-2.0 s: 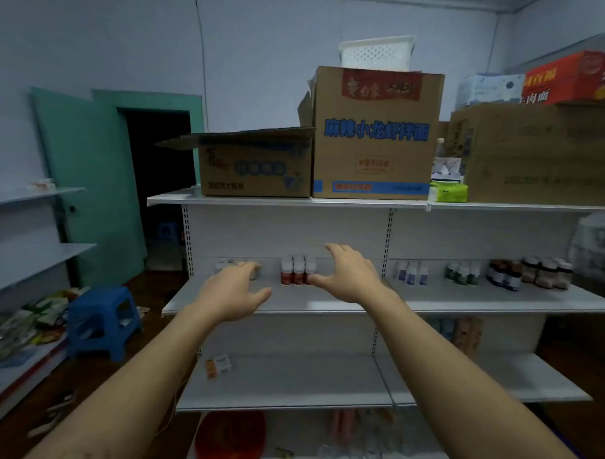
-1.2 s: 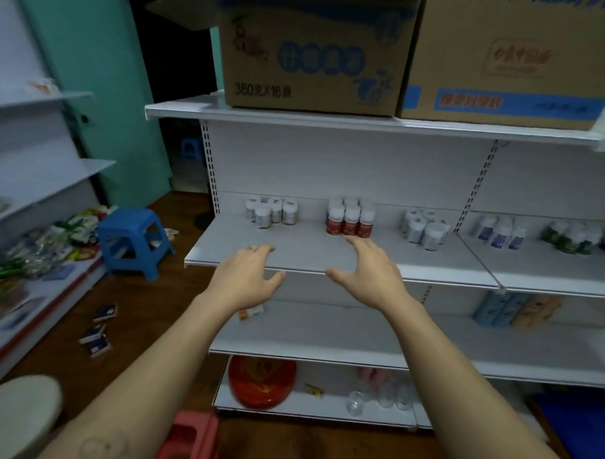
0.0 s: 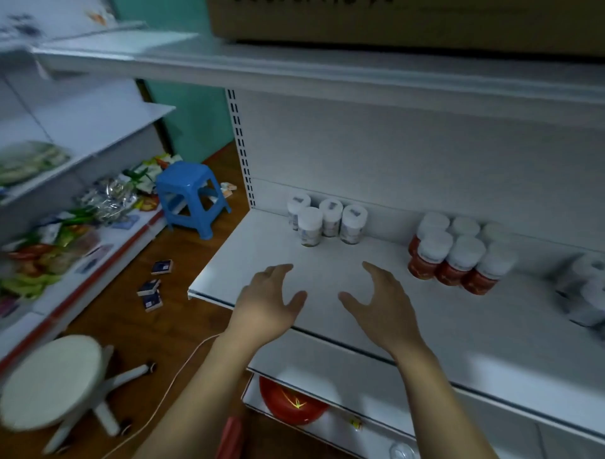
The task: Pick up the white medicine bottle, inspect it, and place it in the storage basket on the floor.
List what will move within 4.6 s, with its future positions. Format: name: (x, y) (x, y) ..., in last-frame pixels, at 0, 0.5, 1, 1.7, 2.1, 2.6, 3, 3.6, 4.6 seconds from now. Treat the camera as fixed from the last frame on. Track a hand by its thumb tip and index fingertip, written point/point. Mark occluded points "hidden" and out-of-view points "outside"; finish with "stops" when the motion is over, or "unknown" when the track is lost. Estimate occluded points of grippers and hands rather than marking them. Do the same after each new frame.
white medicine bottle with plain cap: (310, 226) (310, 226) (308, 223) (319, 259) (366, 302) (374, 344) (322, 404) outside outside
left hand: (306, 287)/(290, 258) (287, 259)/(275, 234) (287, 255)/(279, 232) (296, 272)/(286, 237) (365, 322)/(354, 265) (404, 386)/(366, 296) outside/(310, 345) outside/(275, 442) outside
right hand: (340, 289)/(365, 257) (304, 250)/(330, 234) (297, 223)/(321, 211) (302, 263)/(327, 244) (356, 310)/(377, 277) (394, 339)/(385, 307) (340, 390)/(327, 371) outside/(304, 445) outside

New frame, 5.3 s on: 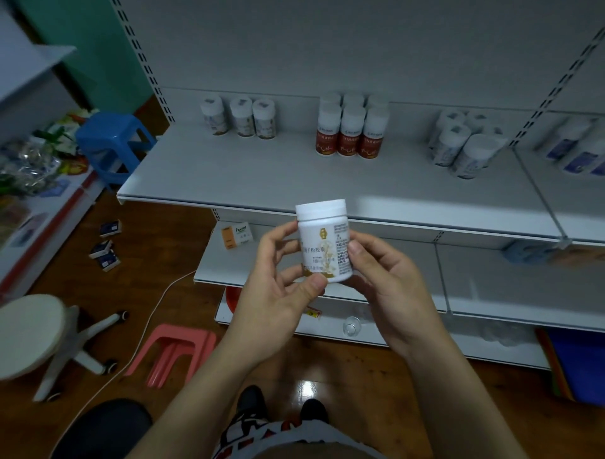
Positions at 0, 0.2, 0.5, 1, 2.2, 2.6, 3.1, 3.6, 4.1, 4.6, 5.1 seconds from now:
white medicine bottle with plain cap: (324, 241) (327, 242) (336, 253) (347, 239) (348, 231) (341, 235) (333, 257) (339, 238) (329, 235) (283, 217) (226, 174)
left hand: (328, 282)/(303, 225) (333, 283)/(304, 224) (364, 300)/(321, 224) (355, 273)/(330, 208) (361, 268)/(325, 209) (353, 277)/(317, 211) (329, 284)/(322, 224) (311, 252)/(311, 214) (330, 269)/(305, 203) (286, 252)/(271, 200) (201, 179)/(216, 159)
right hand: (351, 249)/(335, 234) (341, 248)/(331, 235) (326, 259)/(330, 239) (358, 243)/(340, 231) (354, 253)/(347, 232) (359, 244)/(346, 239) (334, 280)/(335, 225) (364, 253)/(361, 213) (349, 241)/(340, 211) (279, 248)/(291, 199) (249, 187)/(249, 169)

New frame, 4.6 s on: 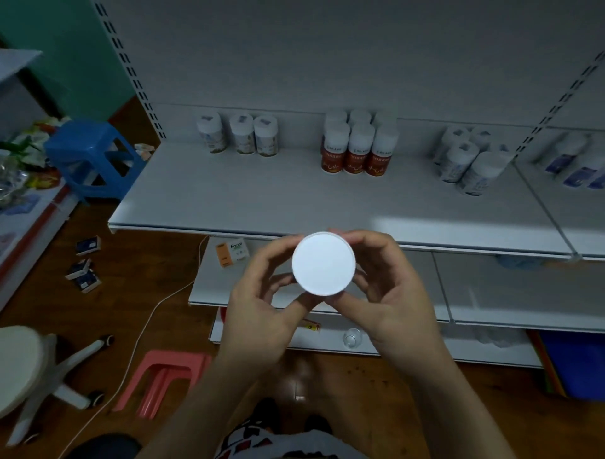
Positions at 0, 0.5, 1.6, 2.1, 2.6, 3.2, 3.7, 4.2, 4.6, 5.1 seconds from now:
white medicine bottle with plain cap: (323, 264) (247, 212) (301, 234) outside outside outside outside hidden outside outside
left hand: (321, 297)/(311, 247) (232, 226)/(239, 196) (314, 271)/(298, 219) (546, 354)/(537, 292) outside outside outside outside outside outside
right hand: (322, 299)/(337, 247) (277, 227)/(276, 206) (286, 242)/(314, 216) (588, 354)/outside outside outside outside unknown

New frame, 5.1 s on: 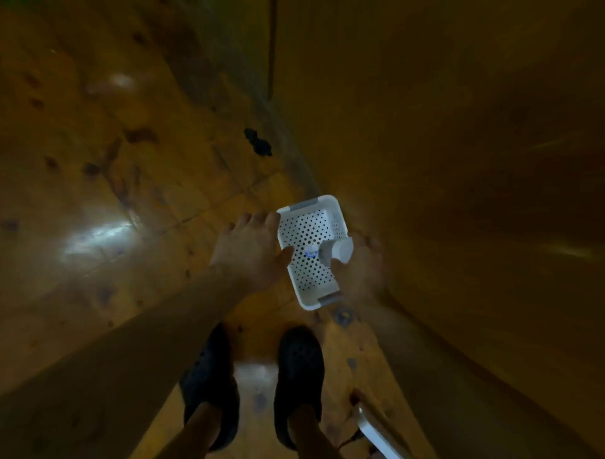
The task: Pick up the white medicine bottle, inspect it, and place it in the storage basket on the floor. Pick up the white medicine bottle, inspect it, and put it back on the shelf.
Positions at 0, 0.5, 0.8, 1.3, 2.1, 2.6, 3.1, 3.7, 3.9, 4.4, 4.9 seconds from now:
white medicine bottle with plain cap: (337, 252) (319, 223) (318, 214) (324, 211) (324, 211) hidden hidden hidden hidden hidden hidden
left hand: (295, 243)/(278, 209) (292, 231)/(281, 206) (286, 227)/(276, 203) (261, 209)/(242, 168) unknown
right hand: (332, 261)/(347, 235) (322, 230)/(325, 214) (322, 226)/(329, 208) (287, 194)/(313, 145) unknown

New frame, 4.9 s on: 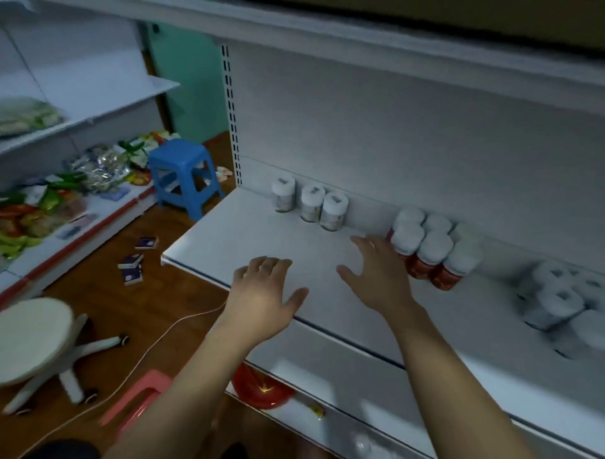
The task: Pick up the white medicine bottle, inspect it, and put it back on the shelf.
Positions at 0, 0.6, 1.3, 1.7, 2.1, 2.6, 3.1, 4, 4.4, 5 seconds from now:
white medicine bottle with sticker on cap: (334, 211) (329, 209) (357, 289) (393, 352) (370, 335) (299, 341) (280, 343) (303, 332) stops
left hand: (308, 286)/(289, 261) (295, 243)/(288, 220) (362, 320)/(346, 264) (408, 420)/(395, 300) (392, 410)/(375, 294) (305, 419)/(293, 297) (262, 397)/(266, 302) (301, 389)/(297, 286) (291, 388)/(299, 285) (304, 404)/(296, 290)
right hand: (338, 265)/(355, 238) (322, 205)/(339, 196) (361, 282)/(380, 248) (415, 331)/(403, 305) (393, 344)/(387, 300) (304, 382)/(307, 327) (280, 353)/(278, 322) (295, 372)/(306, 316) (302, 340)/(287, 317) (314, 334)/(291, 313)

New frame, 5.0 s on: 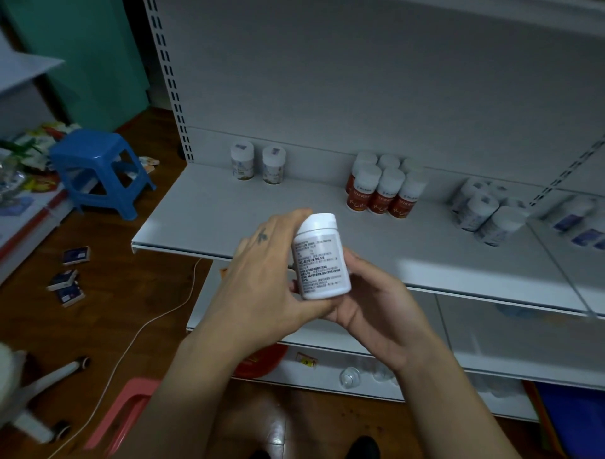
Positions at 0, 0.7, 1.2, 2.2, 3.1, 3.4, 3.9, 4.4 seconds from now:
white medicine bottle with sticker on cap: (320, 256) (309, 256) (301, 269) (303, 268) (299, 264) (300, 262) (299, 264) (291, 274)
left hand: (344, 303)/(317, 213) (324, 303)/(300, 212) (323, 308)/(301, 215) (328, 315)/(292, 209) (327, 304)/(277, 208) (308, 290)/(272, 214) (308, 306)/(280, 233) (310, 310)/(276, 240)
right hand: (334, 251)/(305, 246) (326, 248)/(293, 247) (303, 276)/(298, 255) (311, 282)/(305, 252) (316, 280)/(290, 252) (301, 286)/(312, 244) (320, 268)/(307, 248) (312, 279)/(306, 263)

